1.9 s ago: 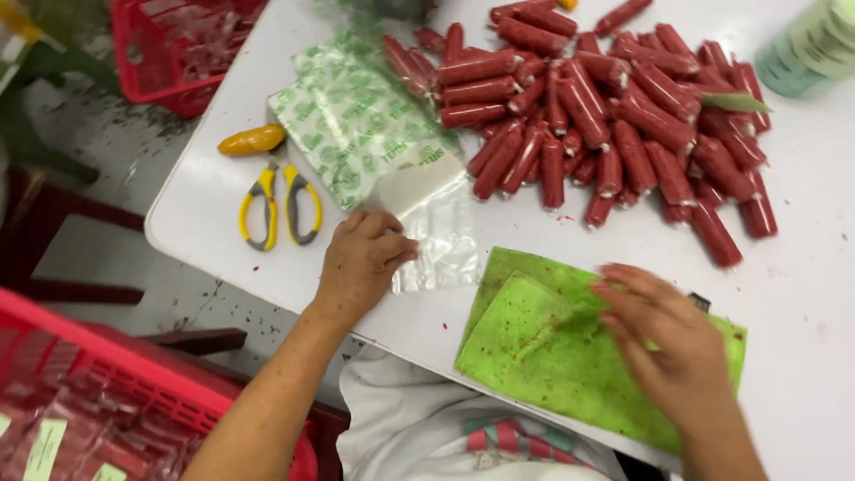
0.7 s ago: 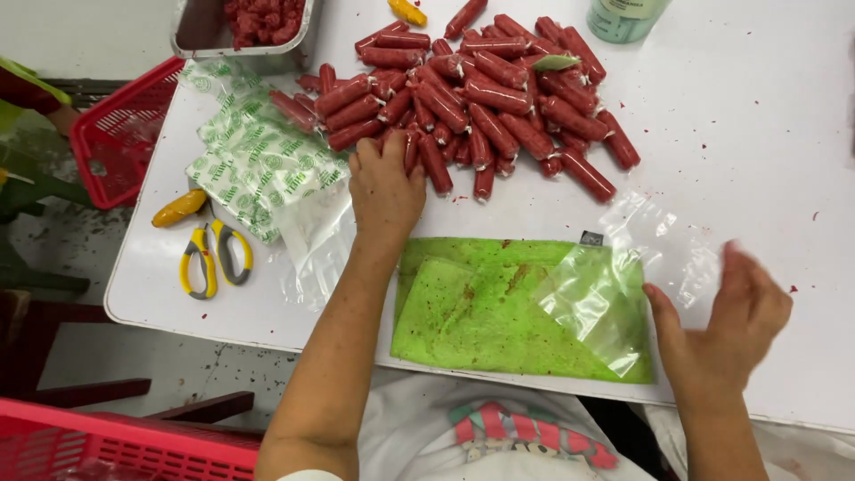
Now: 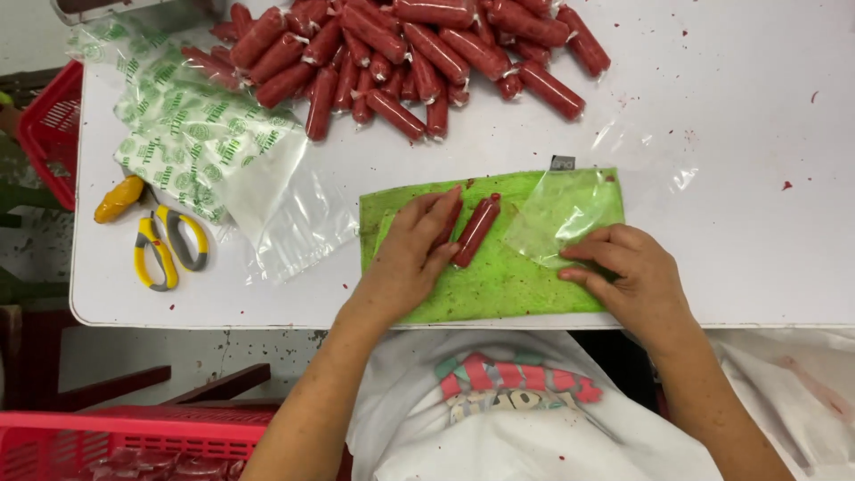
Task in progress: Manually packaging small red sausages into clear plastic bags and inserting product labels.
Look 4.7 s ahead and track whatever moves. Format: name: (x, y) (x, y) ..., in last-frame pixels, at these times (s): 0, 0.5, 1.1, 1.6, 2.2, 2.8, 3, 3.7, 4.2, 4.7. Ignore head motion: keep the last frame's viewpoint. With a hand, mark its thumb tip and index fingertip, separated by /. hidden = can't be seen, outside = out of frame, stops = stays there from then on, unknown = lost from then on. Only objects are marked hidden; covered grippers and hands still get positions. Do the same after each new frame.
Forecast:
clear plastic bag: (594, 200) (596, 197) (596, 194) (601, 202) (606, 213) (579, 217) (576, 220) (575, 210) (563, 206) (561, 207)
bunch of red sausages: (462, 227) (468, 229) (467, 231) (460, 226) (448, 202) (407, 174) (414, 175) (460, 196) (380, 171) (534, 341)
left hand: (462, 250)/(459, 193) (454, 211)/(440, 181) (449, 228)/(458, 186) (329, 130)/(321, 89) (486, 228)/(483, 178) (413, 187)/(385, 133) (409, 177)/(413, 142) (465, 218)/(485, 197) (391, 192)/(373, 142) (498, 360)/(538, 307)
right hand: (560, 271)/(562, 256) (568, 257)/(560, 252) (572, 259)/(574, 251) (582, 269)/(583, 246) (591, 227)/(584, 228) (567, 280)/(570, 270) (571, 286)/(577, 298) (562, 269)/(567, 278) (578, 276)/(546, 270) (539, 278)/(524, 248)

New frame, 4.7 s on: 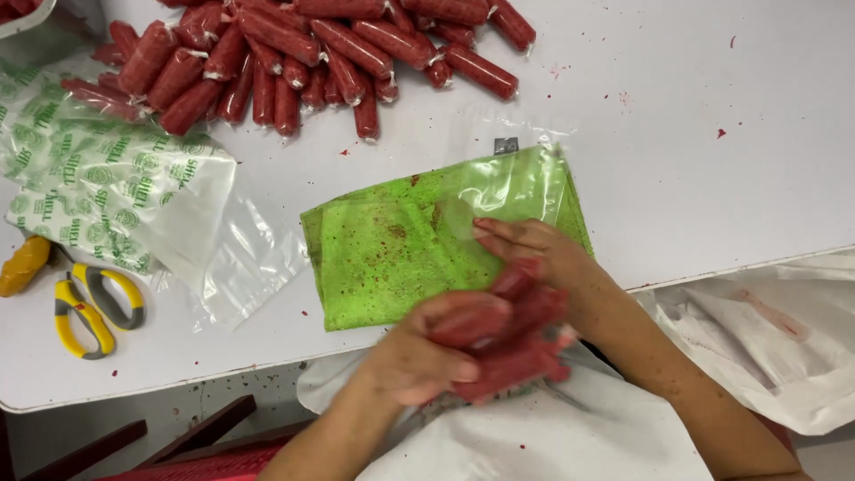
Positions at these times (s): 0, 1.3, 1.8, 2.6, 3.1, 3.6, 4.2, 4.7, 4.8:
clear plastic bag: (510, 190) (535, 224) (534, 213) (490, 198) (469, 198) (455, 222) (461, 232) (462, 226) (465, 224)
bunch of red sausages: (505, 334) (503, 240) (518, 228) (499, 193) (480, 189) (475, 208) stops
left hand: (469, 367)/(501, 302) (522, 301)/(495, 218) (486, 302)/(493, 228) (480, 247)/(485, 201) (476, 226)/(477, 226) (448, 293)/(464, 242) (291, 77)/(287, 71) (331, 178)/(283, 151) (339, 162)/(303, 124)
right hand: (501, 266)/(480, 238) (516, 289)/(474, 227) (513, 310)/(454, 248) (545, 178)/(541, 168) (517, 194)/(521, 169) (514, 201)/(491, 166) (517, 201)/(494, 156) stops

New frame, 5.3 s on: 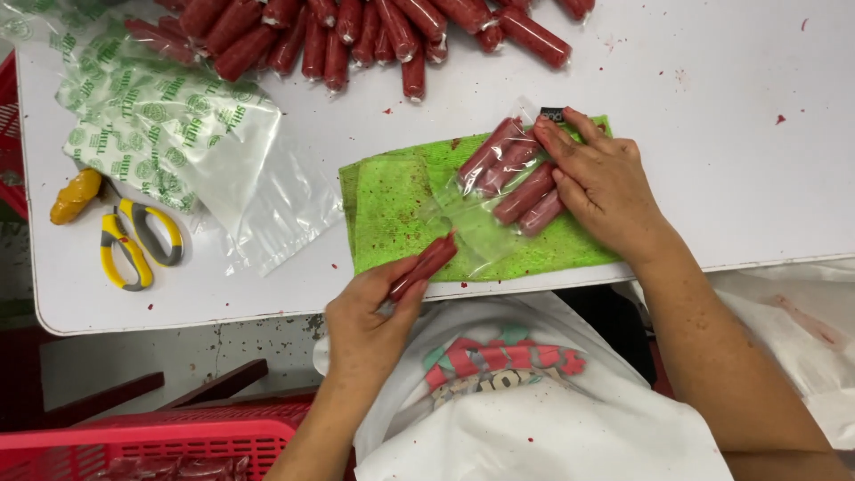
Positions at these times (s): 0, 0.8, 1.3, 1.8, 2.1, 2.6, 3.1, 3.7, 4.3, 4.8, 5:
clear plastic bag: (497, 190) (516, 179) (545, 173) (538, 183) (530, 189) (515, 187) (547, 189) (522, 202) (539, 199) stops
bunch of red sausages: (516, 178) (530, 164) (552, 144) (538, 163) (531, 170) (516, 158) (550, 176) (534, 194) (573, 200) stops
single red sausage: (423, 267) (506, 188) (554, 140) (539, 161) (531, 165) (517, 158) (553, 171) (530, 195) (569, 197) stops
left hand: (427, 287)/(416, 260) (481, 223)/(486, 211) (495, 208)/(469, 193) (486, 253)/(473, 246) (489, 271)/(484, 264) (471, 251)/(482, 217) (555, 215)/(551, 184) (529, 203)/(462, 146) (496, 195)/(481, 118) (475, 166)/(451, 120) (496, 225)/(468, 146)
right hand: (558, 175)/(534, 132) (569, 108)/(520, 84) (545, 248)/(551, 154) (508, 248)/(486, 217) (504, 222)/(483, 211) (559, 240)/(555, 219) (535, 284)/(532, 265) (529, 217)/(521, 155) (545, 244)/(589, 153) stops

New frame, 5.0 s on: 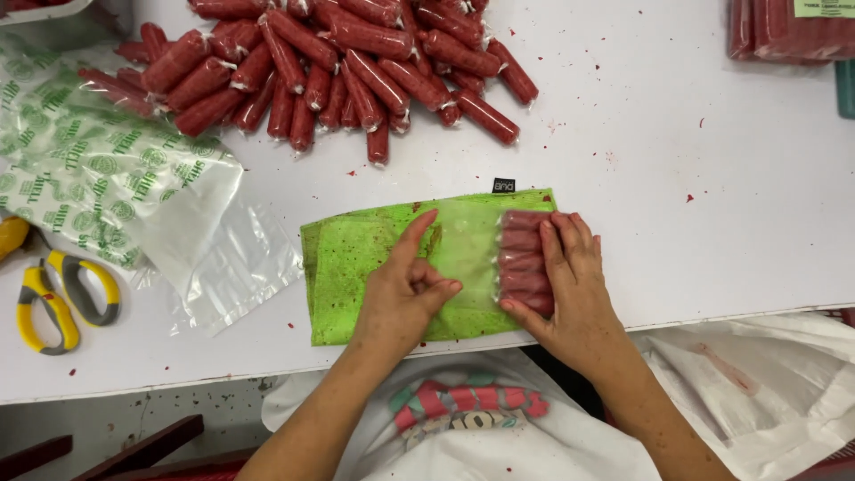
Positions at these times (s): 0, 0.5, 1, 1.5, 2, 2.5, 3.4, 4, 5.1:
clear plastic bag: (494, 257) (488, 262) (492, 260) (506, 263) (512, 260) (502, 254) (502, 254) (508, 259) (511, 264)
single red sausage: (522, 261) (515, 264) (521, 260) (526, 263) (534, 265) (526, 260) (526, 260) (534, 263) (543, 266)
light green product label: hidden hidden hidden hidden hidden outside (484, 138) (481, 244) (543, 260)
left hand: (457, 289)/(431, 213) (441, 283)/(437, 278) (452, 264)/(448, 258) (439, 263)/(468, 246) (387, 312)/(381, 260) (367, 314)/(344, 282) (424, 225)/(396, 178) (473, 245)/(468, 245) (456, 270)/(459, 272)
right hand: (502, 303)/(543, 221) (495, 308)/(535, 224) (506, 305)/(540, 220) (510, 308)/(541, 222) (522, 303)/(571, 220) outside (487, 132)/(506, 130) (523, 321)/(539, 192) (542, 205)/(525, 162)

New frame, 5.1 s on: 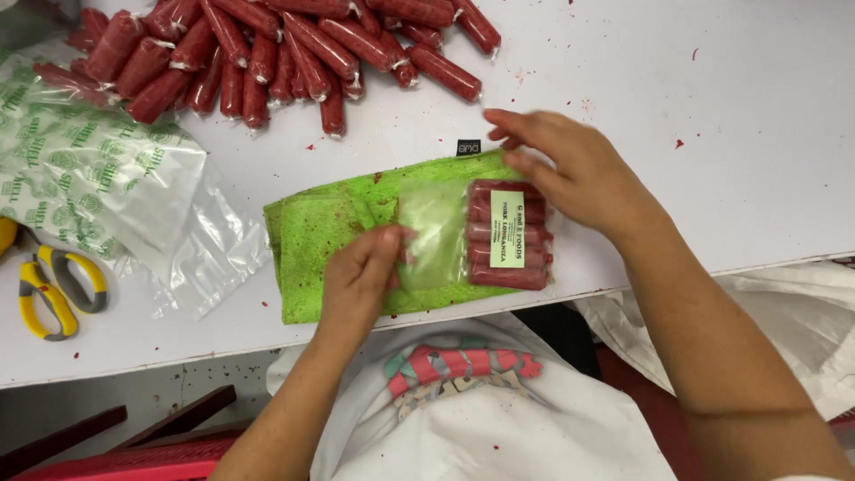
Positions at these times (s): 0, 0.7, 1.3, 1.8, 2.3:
clear plastic bag: (474, 235) (493, 252) (541, 217) (521, 183) outside
bunch of red sausages: (508, 235) (492, 244) (535, 228) (516, 182) outside
single red sausage: (508, 235) (494, 247) (541, 228) (522, 180) outside
light green product label: (506, 228) hidden hidden (525, 203) outside
left hand: (414, 245)/(423, 247) (441, 266)/(444, 252) (484, 253)/(518, 223) (457, 241)/(432, 175) (415, 297)/(406, 249)
right hand: (495, 171)/(480, 125) (561, 249)/(551, 241) (512, 266)/(565, 165) (560, 172)/(638, 77) outside

